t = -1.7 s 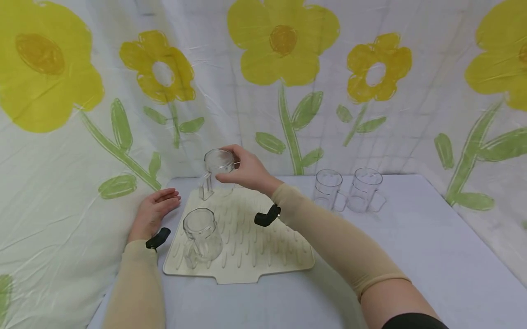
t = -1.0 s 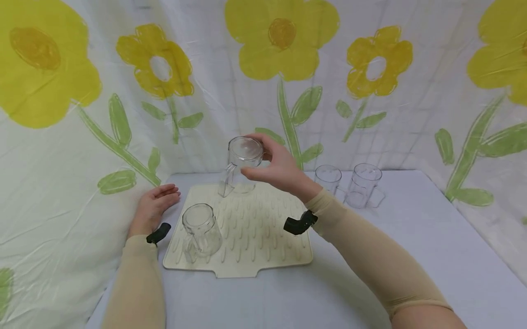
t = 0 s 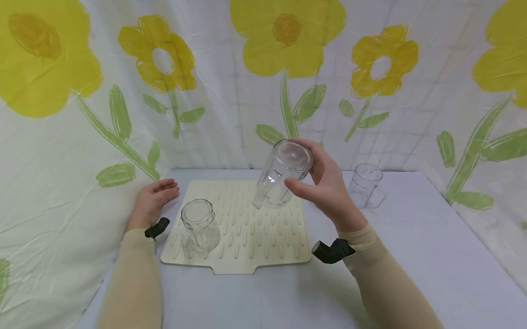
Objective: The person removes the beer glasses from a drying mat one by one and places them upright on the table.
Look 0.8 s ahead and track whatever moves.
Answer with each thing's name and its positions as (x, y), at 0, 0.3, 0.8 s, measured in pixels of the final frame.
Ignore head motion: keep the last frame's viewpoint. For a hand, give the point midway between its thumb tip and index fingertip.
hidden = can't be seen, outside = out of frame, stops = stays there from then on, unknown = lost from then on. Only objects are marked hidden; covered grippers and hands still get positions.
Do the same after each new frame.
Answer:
clear glass beer mug: (283, 173) (291, 171) (295, 170)
left hand: (171, 185) (169, 182) (153, 159)
right hand: (285, 161) (293, 161) (297, 160)

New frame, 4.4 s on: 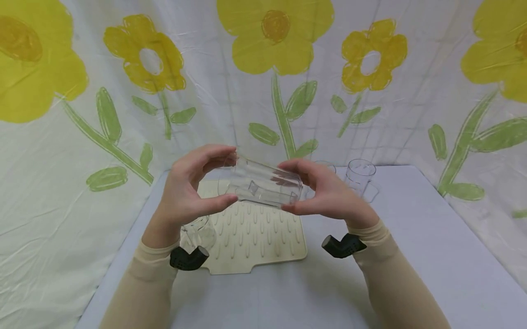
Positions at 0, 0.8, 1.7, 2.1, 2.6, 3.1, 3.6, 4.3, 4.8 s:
clear glass beer mug: (263, 182) (253, 189) (262, 199) (263, 198) (260, 194) (257, 192) (267, 187) (307, 203) (319, 215)
left hand: (231, 175) (236, 176) (255, 192) (258, 194) (256, 190) (248, 184) (192, 155) (147, 146) (157, 165)
right hand: (276, 190) (263, 205) (284, 204) (276, 217) (274, 211) (275, 207) (288, 202) (327, 219) (339, 231)

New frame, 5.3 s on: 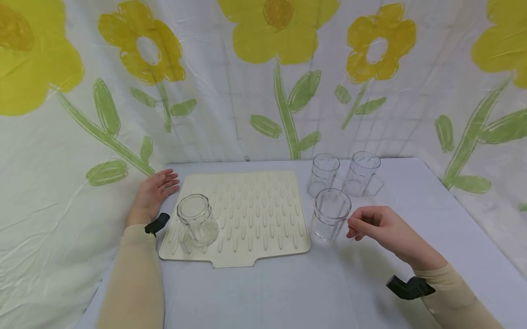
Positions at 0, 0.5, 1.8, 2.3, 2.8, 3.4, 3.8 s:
right hand: (346, 227) (346, 226) (350, 217) (313, 175) (226, 194) (190, 210) (190, 212)

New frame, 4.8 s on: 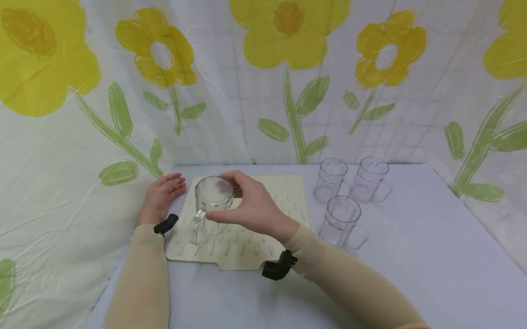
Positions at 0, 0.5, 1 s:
clear glass beer mug: (214, 206) (248, 186) (274, 178)
left hand: (176, 176) (177, 176) (175, 158)
right hand: (209, 197) (246, 181) (277, 170)

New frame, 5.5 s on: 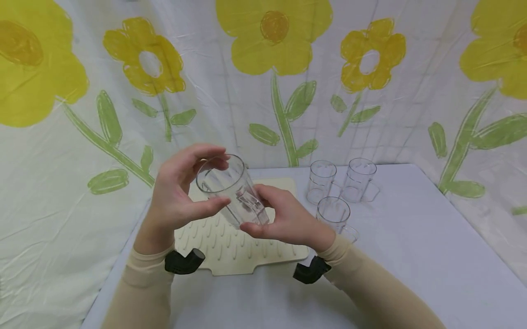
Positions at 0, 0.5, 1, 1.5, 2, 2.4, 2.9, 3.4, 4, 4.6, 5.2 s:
clear glass beer mug: (233, 190) (233, 193) (233, 192) (238, 192) (240, 190) (247, 184) (294, 170) (337, 173) (372, 180) (384, 193) (378, 211)
left hand: (223, 176) (229, 177) (231, 177) (239, 182) (236, 179) (226, 172) (192, 152) (170, 153) (164, 170) (166, 179) (167, 180)
right hand: (236, 213) (231, 218) (257, 209) (256, 212) (258, 206) (267, 201) (313, 190) (358, 191) (389, 200) (398, 213) (393, 229)

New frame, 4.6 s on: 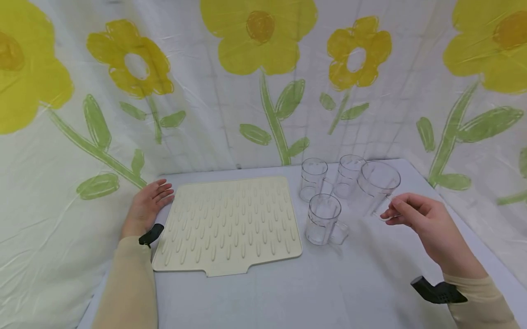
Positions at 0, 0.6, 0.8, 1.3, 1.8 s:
clear glass beer mug: (372, 188) (368, 206) (366, 209) stops
right hand: (386, 208) (382, 223) (380, 225) stops

